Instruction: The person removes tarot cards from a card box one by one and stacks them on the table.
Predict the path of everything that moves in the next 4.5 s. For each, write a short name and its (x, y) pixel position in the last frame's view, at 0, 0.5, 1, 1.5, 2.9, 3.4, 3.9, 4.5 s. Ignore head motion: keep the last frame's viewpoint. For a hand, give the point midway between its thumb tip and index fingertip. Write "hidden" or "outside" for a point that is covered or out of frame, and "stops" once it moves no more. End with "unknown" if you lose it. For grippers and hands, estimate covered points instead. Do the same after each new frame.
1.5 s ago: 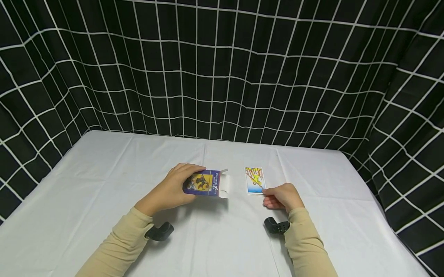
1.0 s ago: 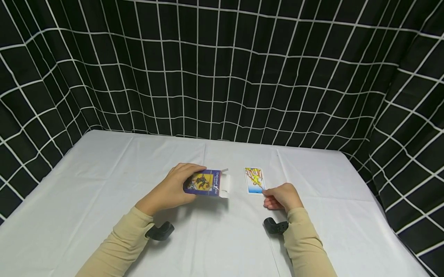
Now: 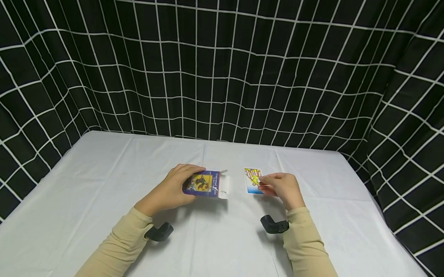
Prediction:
tarot card with angel and red cross: hidden hidden hidden hidden (228, 188) (230, 189) (238, 187) (250, 176)
right hand: (267, 175) (256, 173) (244, 176) (237, 179) (243, 177) (247, 176) (260, 174) (274, 168)

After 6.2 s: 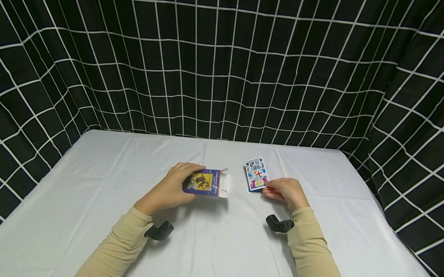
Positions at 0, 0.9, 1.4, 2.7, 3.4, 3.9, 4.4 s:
right hand: (271, 180) (269, 185) (269, 188) (269, 182) (251, 172) (239, 178) (236, 179)

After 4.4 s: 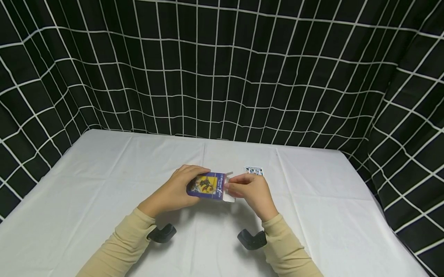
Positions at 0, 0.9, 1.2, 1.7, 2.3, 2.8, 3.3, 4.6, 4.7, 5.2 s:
colorful tarot card with yellow coins: hidden (230, 187) (232, 185) (239, 184) (247, 180) (252, 174) (257, 168) stops
right hand: (236, 179) (245, 175) (251, 173) (262, 169) (270, 168) (277, 165) (280, 165) (275, 177) stops

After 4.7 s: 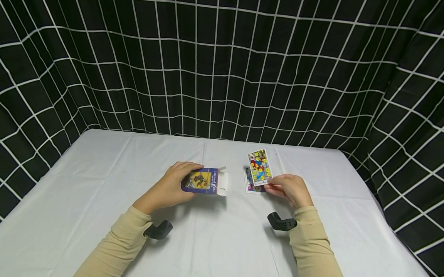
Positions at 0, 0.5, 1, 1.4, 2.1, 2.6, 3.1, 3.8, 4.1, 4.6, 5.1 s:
purple tarot card box: (201, 181) (201, 181) (201, 181) (201, 181) (201, 182) (202, 182) (201, 181) (204, 189) (205, 190) (206, 191) (203, 189)
colorful tarot card with yellow coins: (260, 168) (258, 168) (256, 172) (255, 176) (255, 179) (256, 179) (262, 178) stops
left hand: (212, 176) (212, 176) (212, 177) (212, 177) (212, 177) (212, 178) (213, 177) (214, 184) (216, 186) (217, 186) (213, 184)
right hand: (274, 176) (272, 176) (270, 180) (270, 182) (268, 187) (269, 189) (269, 180) (243, 184) (238, 186) (237, 187) (243, 182)

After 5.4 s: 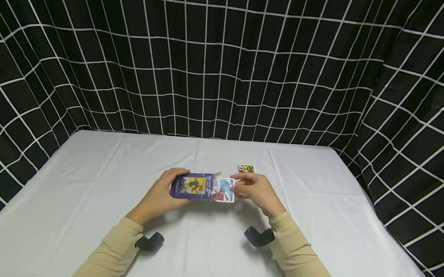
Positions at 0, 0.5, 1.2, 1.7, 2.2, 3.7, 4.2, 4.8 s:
white tarot card with red and blue figures: (223, 190) (228, 190) (238, 186) (244, 176) (247, 169) (249, 172) stops
right hand: (240, 179) (248, 178) (262, 174) (267, 171) (270, 170) (263, 179) stops

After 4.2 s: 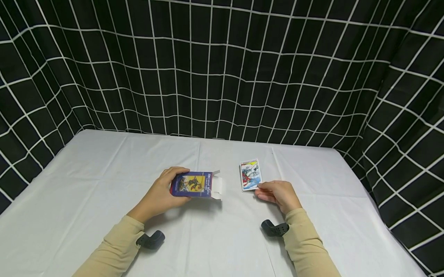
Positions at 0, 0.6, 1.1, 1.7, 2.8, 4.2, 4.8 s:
right hand: (265, 181) (266, 183) (267, 186) (267, 186) (251, 174) (231, 183) (230, 185)

